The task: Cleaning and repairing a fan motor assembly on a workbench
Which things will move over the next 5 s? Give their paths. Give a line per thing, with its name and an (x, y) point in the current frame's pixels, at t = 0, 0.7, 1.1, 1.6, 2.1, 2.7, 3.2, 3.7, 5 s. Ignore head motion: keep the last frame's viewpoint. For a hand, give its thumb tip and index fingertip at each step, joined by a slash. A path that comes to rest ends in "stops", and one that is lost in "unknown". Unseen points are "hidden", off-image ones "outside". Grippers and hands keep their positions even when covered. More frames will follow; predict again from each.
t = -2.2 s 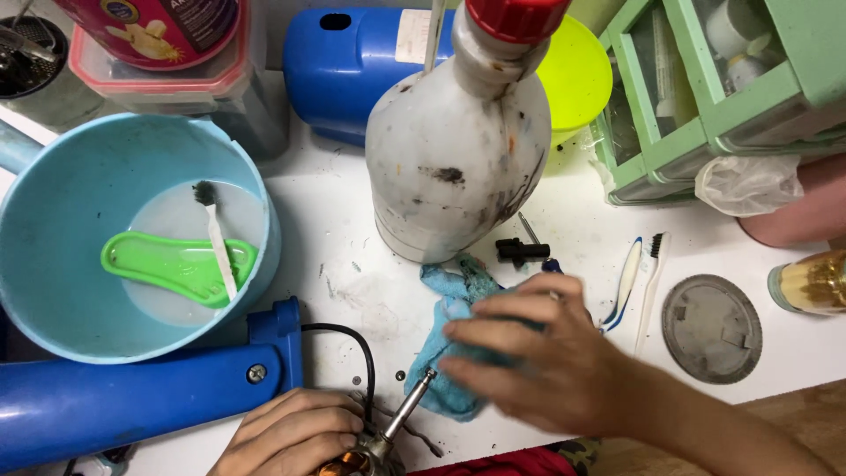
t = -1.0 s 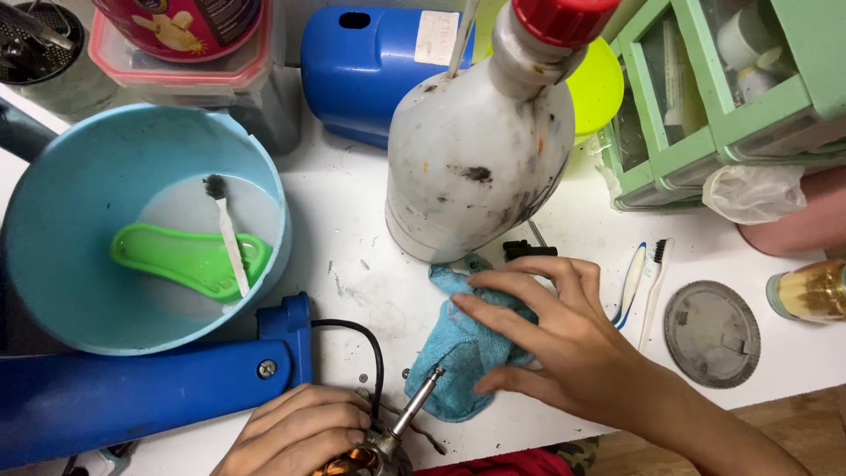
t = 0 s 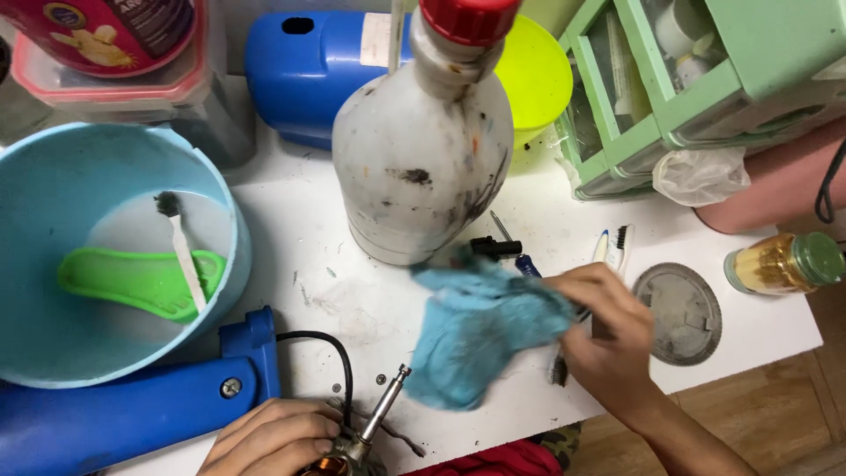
blue cleaning cloth: (478, 327) (358, 350) (370, 360) (392, 380) (400, 339) (344, 337) (351, 347) (358, 360) (327, 386)
fan motor with copper coils: (337, 464) outside outside outside outside outside outside outside outside
left hand: (334, 460)/(335, 448) (324, 475)/(336, 449) outside/(338, 448) (326, 474)/(334, 455) outside/(328, 456) outside/(337, 453) outside/(339, 458) outside/(329, 454) outside/(329, 456)
right hand: (557, 306)/(547, 284) (410, 351)/(385, 368) (423, 349)/(384, 381) (402, 359)/(398, 381) (453, 325)/(430, 314) (406, 378)/(390, 379) (406, 367)/(399, 392) (389, 386)/(389, 383) (334, 446)/(388, 413)

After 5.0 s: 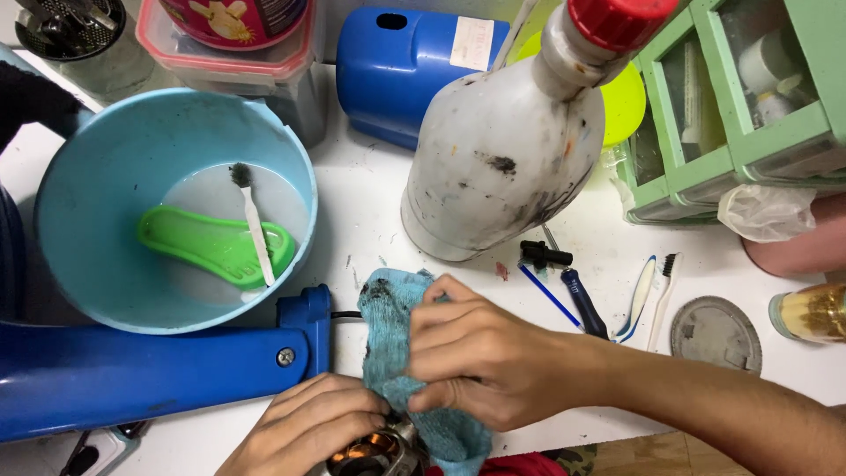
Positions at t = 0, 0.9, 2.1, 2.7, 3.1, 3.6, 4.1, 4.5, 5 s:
blue cleaning cloth: (399, 360) (396, 348) (714, 303) (707, 294) stops
large white bottle with red cap: (508, 145) (508, 145) (508, 145) (508, 145) (486, 122) (478, 116) (562, 144) (590, 115) (591, 116)
fan motor with copper coils: (371, 455) (377, 461) (383, 444) (385, 448) (385, 447) (388, 442) stops
left hand: (370, 456)/(386, 428) (381, 458)/(386, 431) (376, 441)/(392, 414) (376, 447)/(389, 414) (380, 449)/(387, 416) (386, 439)/(387, 413) (385, 441)/(390, 414) stops
right hand: (409, 415)/(453, 394) (432, 387)/(444, 413) (733, 254)/(776, 244) (501, 291)/(560, 199) (450, 239)/(515, 148) (469, 250)/(550, 124) (501, 251)/(620, 162) (503, 206)/(641, 152) (524, 218)/(621, 148)

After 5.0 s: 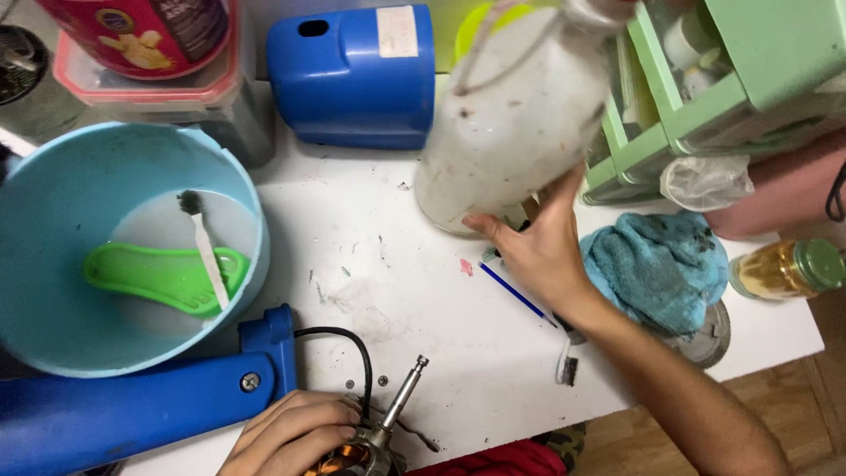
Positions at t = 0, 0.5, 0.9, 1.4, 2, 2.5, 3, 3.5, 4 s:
black plastic sleeve part: (513, 243) (516, 241) (499, 275) (428, 342) (406, 368) (379, 396) (382, 403) (387, 398) (402, 384)
fan motor with copper coils: (354, 460) (355, 451) (350, 456) (347, 460) (345, 463) stops
left hand: (346, 459)/(357, 428) (344, 449)/(359, 424) (337, 453)/(355, 428) (337, 452)/(352, 434) (338, 454)/(352, 435) (335, 462)/(351, 435) (332, 464)/(352, 435) stops
right hand: (471, 217)/(555, 139) (537, 262)/(508, 238) (507, 290)/(498, 277) (421, 364)/(427, 334) (404, 394)/(405, 367) (388, 403)/(383, 398) (393, 404)/(407, 419) (394, 377)/(366, 373) (393, 377)/(372, 384)

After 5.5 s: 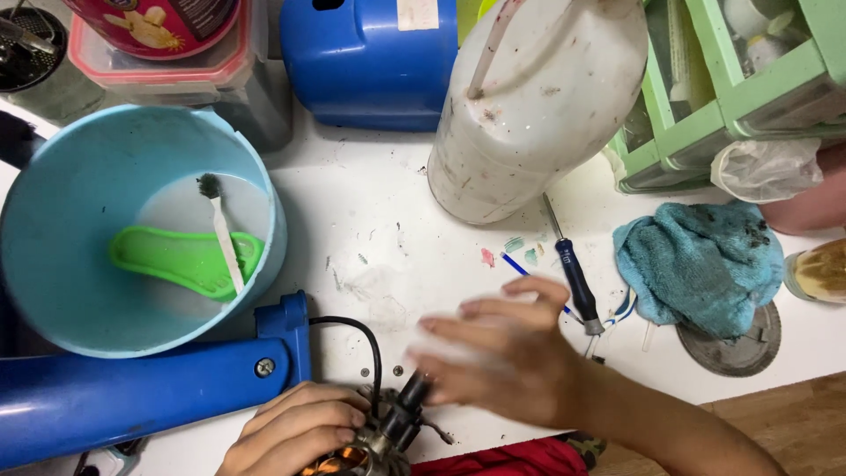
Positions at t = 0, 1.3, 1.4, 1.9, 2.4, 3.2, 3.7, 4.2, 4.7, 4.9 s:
black plastic sleeve part: (408, 403) (420, 408) (421, 406) (423, 402) (424, 401) (425, 401) (454, 357) (417, 411) (417, 403) (418, 401)
right hand: (426, 399)/(417, 354) (441, 348)/(432, 374) (440, 347)/(432, 371) (445, 349)/(436, 362) (444, 347)/(437, 362) (446, 348)/(441, 360) (479, 336)/(456, 325) (437, 357)/(430, 379) (442, 332)/(431, 365) (443, 328)/(430, 366)

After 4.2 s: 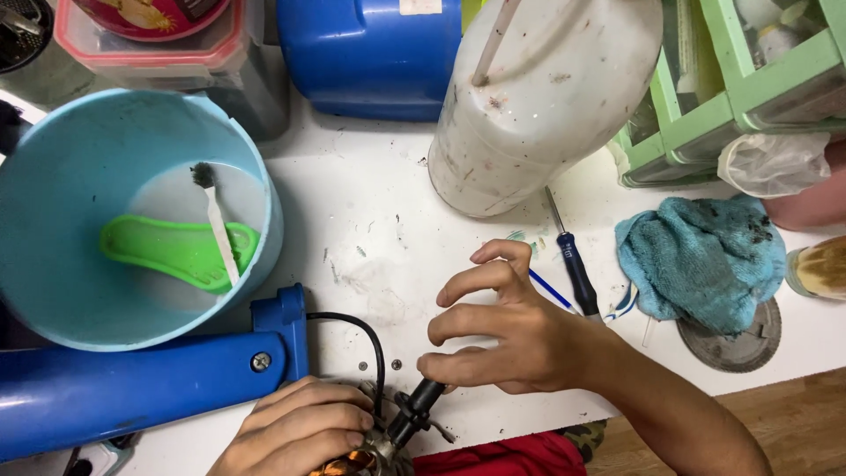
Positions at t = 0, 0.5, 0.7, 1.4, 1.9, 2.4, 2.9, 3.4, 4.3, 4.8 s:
black plastic sleeve part: (416, 407) (417, 398) (418, 396) (414, 385) (418, 367) (374, 284) (331, 267) (402, 395) (396, 454) (412, 440)
fan motor with copper coils: (357, 464) (354, 459) (355, 459) (343, 470) outside (325, 408) (276, 414) outside outside outside
left hand: (356, 458)/(361, 440) (352, 456)/(362, 432) (348, 455)/(361, 436) (330, 472)/(360, 427) outside/(362, 391) (239, 456)/(304, 322) (138, 460)/(245, 327) outside/(322, 431) outside outside/(339, 465)
right hand: (438, 352)/(430, 374) (443, 327)/(431, 360) (444, 323)/(430, 361) (439, 355)/(440, 334) (463, 339)/(443, 318) (497, 322)/(474, 307) (435, 401)/(428, 337) (403, 410)/(421, 409) (403, 399)/(382, 370) outside

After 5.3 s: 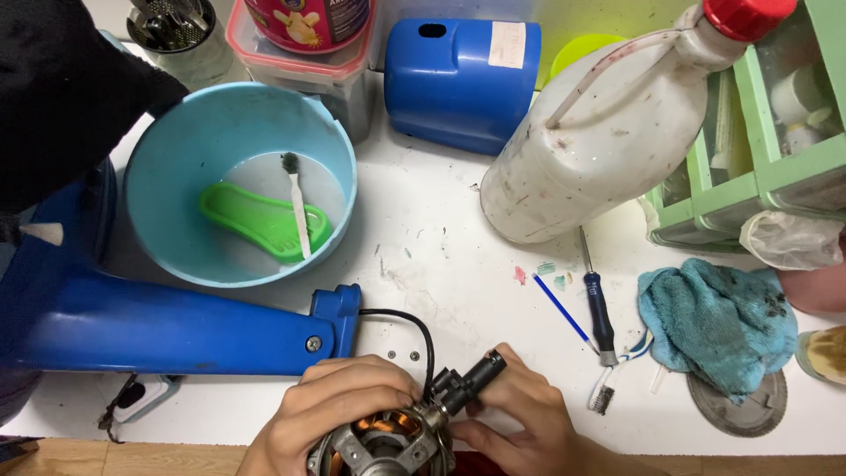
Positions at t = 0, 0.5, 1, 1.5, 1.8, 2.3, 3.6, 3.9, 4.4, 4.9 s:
black plastic sleeve part: (469, 382) (457, 385) (458, 358) (463, 346) (463, 347) (456, 346) (464, 329) (461, 333) (453, 340) (448, 343)
fan motor with copper coils: (383, 450) (389, 437) (396, 411) (403, 403) (402, 401) (396, 404) (402, 396) (402, 395) (398, 403) (396, 404)
left hand: (371, 465)/(410, 405) (400, 444)/(414, 386) (405, 451)/(418, 358) (418, 443)/(420, 350) (418, 444)/(421, 350) (406, 444)/(417, 350) (415, 443)/(417, 343) (408, 443)/(417, 344) stops
right hand: (445, 428)/(457, 402) (446, 427)/(443, 351) (448, 404)/(456, 353) (456, 386)/(461, 346) (457, 382)/(468, 352) (458, 367)/(457, 346) (466, 352)/(464, 334) (463, 356)/(464, 334) (458, 365)/(456, 338) (458, 370)/(449, 342)

